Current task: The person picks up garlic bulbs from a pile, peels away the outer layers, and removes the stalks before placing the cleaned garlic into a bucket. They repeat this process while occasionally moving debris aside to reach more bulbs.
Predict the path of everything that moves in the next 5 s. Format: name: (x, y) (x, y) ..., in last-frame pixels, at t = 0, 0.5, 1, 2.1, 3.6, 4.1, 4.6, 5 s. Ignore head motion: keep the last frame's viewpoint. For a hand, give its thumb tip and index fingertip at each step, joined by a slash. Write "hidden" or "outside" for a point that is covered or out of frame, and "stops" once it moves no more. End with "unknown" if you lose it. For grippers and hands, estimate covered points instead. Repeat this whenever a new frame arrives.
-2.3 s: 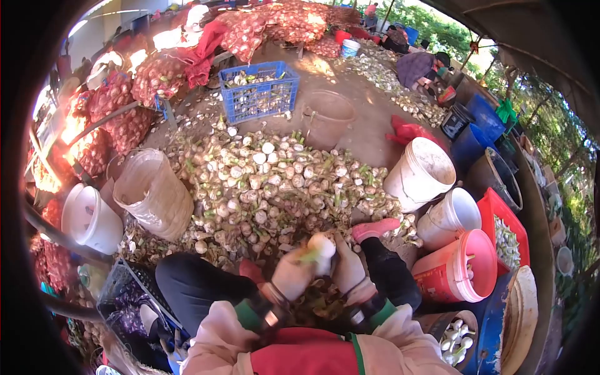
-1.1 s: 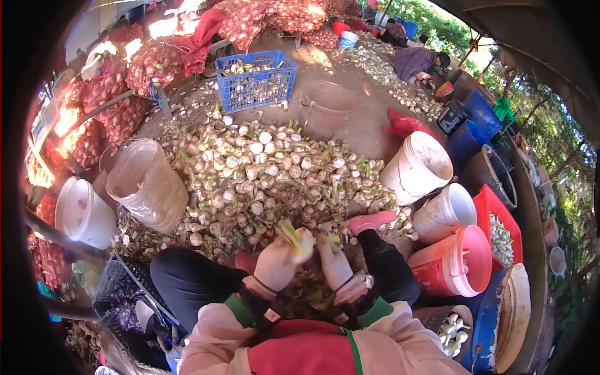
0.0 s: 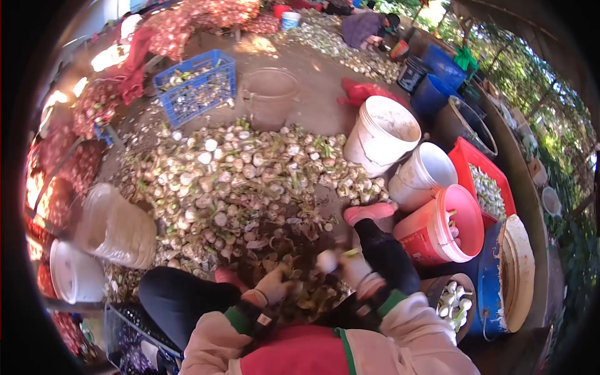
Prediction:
small garlic bulb with stalk: hidden (327, 216) (270, 245) (277, 274) (290, 267) (275, 266) hidden hidden
left hand: (297, 287)/(295, 279) (292, 279)/(290, 280) (263, 243)/(275, 241) (260, 273)/(275, 277) (283, 281)/(285, 277) (272, 266)/(275, 256) (269, 284)/(270, 283) (259, 258)/(259, 257)
right hand: (340, 256)/(338, 254) (332, 211)/(333, 205) (276, 242)/(279, 232) (285, 275)/(278, 262) (296, 266)/(295, 258) (283, 267)/(280, 267) (198, 199)/(203, 181) (270, 192)/(275, 184)

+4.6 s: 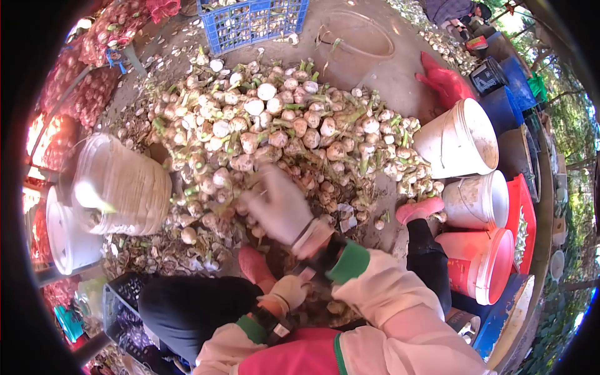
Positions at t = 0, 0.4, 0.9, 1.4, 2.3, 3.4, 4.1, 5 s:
garlic bulb with stalk: hidden (334, 161) (298, 292) (382, 318) (364, 326) (381, 314) (514, 253) hidden
left hand: (307, 288)/(307, 284) (308, 264)/(306, 259) (278, 268)/(297, 272) (356, 312)/(368, 307) (235, 269)/(254, 263) (314, 269)/(315, 261) (332, 311)/(334, 310) (335, 249)/(343, 249)
right hand: (249, 197)/(259, 165) (336, 179)/(344, 169) (310, 305)/(322, 307) (375, 325)/(402, 314) (373, 316)/(352, 308) (398, 309)/(378, 293) (490, 234)/(503, 231) (351, 255)/(356, 241)

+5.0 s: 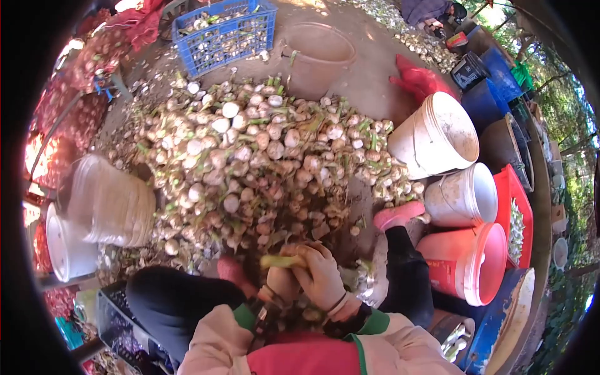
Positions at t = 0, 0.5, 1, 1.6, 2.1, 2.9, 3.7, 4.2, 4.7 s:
slim garlic bulb with green stalk: (294, 261) (253, 308) (298, 324) (329, 301) (315, 313) (289, 346) (367, 320) hidden hidden
heap of loose garlic peels: (295, 314) (295, 314) (295, 314) (295, 314) (295, 314) (295, 314) (295, 314) (302, 281) (298, 281)
left hand: (294, 253)/(302, 253) (258, 302)/(257, 297) (300, 314)/(302, 305) (315, 315)/(326, 305) (229, 276)/(235, 266) (273, 358)/(282, 338) (261, 240)/(262, 229) (301, 280)/(297, 257) (297, 328)/(299, 320)
right hand: (303, 258)/(307, 244) (294, 345)/(309, 347) (301, 336)/(313, 317) (337, 291)/(322, 286) (302, 330)/(304, 307) (294, 359)/(296, 338) (388, 330)/(395, 319) (396, 301)/(400, 291) (304, 284)/(301, 262)

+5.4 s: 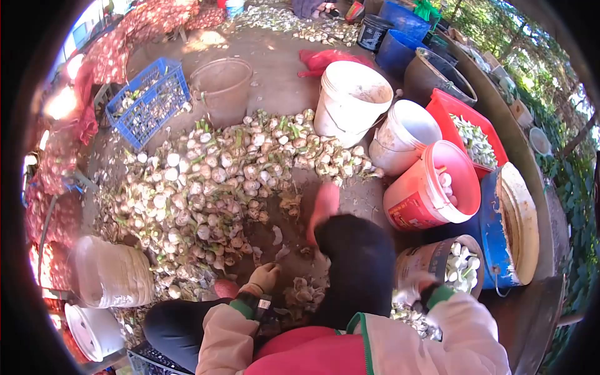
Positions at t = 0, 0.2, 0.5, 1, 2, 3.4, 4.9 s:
garlic bulb with stalk: hidden hidden hidden hidden hidden (226, 207) (238, 336)
left hand: (282, 276)/(281, 269) (272, 281)/(274, 275) (258, 299)/(260, 293) (266, 284)/(268, 282) (273, 245)/(276, 236) (230, 209)/(221, 188) (222, 325)/(232, 331)
right hand: (390, 284)/(393, 277) (367, 199)/(369, 197) (353, 166)/(367, 150) (335, 157)/(345, 143) (349, 196)/(348, 182) (228, 196)/(236, 199) (239, 343)/(226, 335)

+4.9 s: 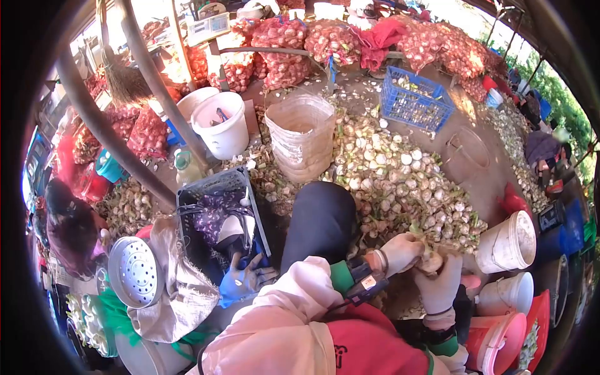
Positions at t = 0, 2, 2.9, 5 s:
garlic bulb with stalk: (429, 261) (533, 322) hidden hidden
large garlic bulb with stalk: hidden hidden (415, 251) (456, 276)
left hand: (425, 248)/(425, 256) (396, 263)/(397, 263) (406, 237)/(412, 240) (411, 216)/(412, 215)
right hand: (421, 265)/(439, 251) (520, 322)/(526, 322) (431, 251)/(431, 262) (460, 272)/(458, 266)

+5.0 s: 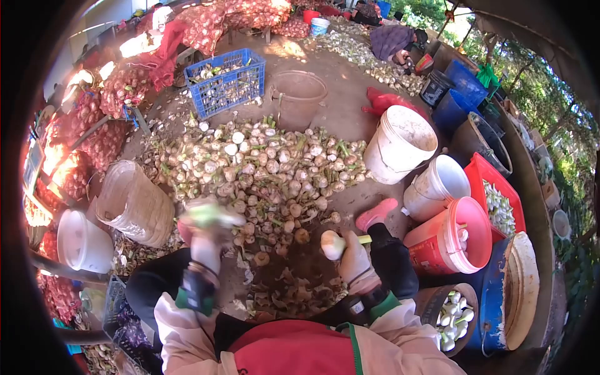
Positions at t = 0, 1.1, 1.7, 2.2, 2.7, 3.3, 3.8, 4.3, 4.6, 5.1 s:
large garlic bulb with stalk: (332, 245) (305, 244) (337, 224) hidden hidden hidden hidden hidden hidden hidden
garlic bulb with stalk: hidden hidden hidden hidden (298, 228) (265, 240) (295, 239) (309, 250) (286, 257) (316, 254)
left hand: (229, 229)/(234, 223) (256, 239)/(260, 234) (308, 223)/(313, 227) (307, 264)/(306, 268) (289, 225)/(297, 223) (249, 224)/(263, 222) (274, 236)/(284, 232) (293, 262)/(303, 252) (273, 250)/(282, 239) (267, 256)/(268, 251)
right hand: (334, 238)/(328, 232) (321, 258)/(315, 248) (352, 230)/(347, 230) (348, 189)/(347, 185) (297, 233)/(307, 218) (286, 256)/(297, 238) (302, 246)/(297, 228) (309, 230)/(297, 232) (290, 243)/(287, 234) (340, 256)/(339, 253)

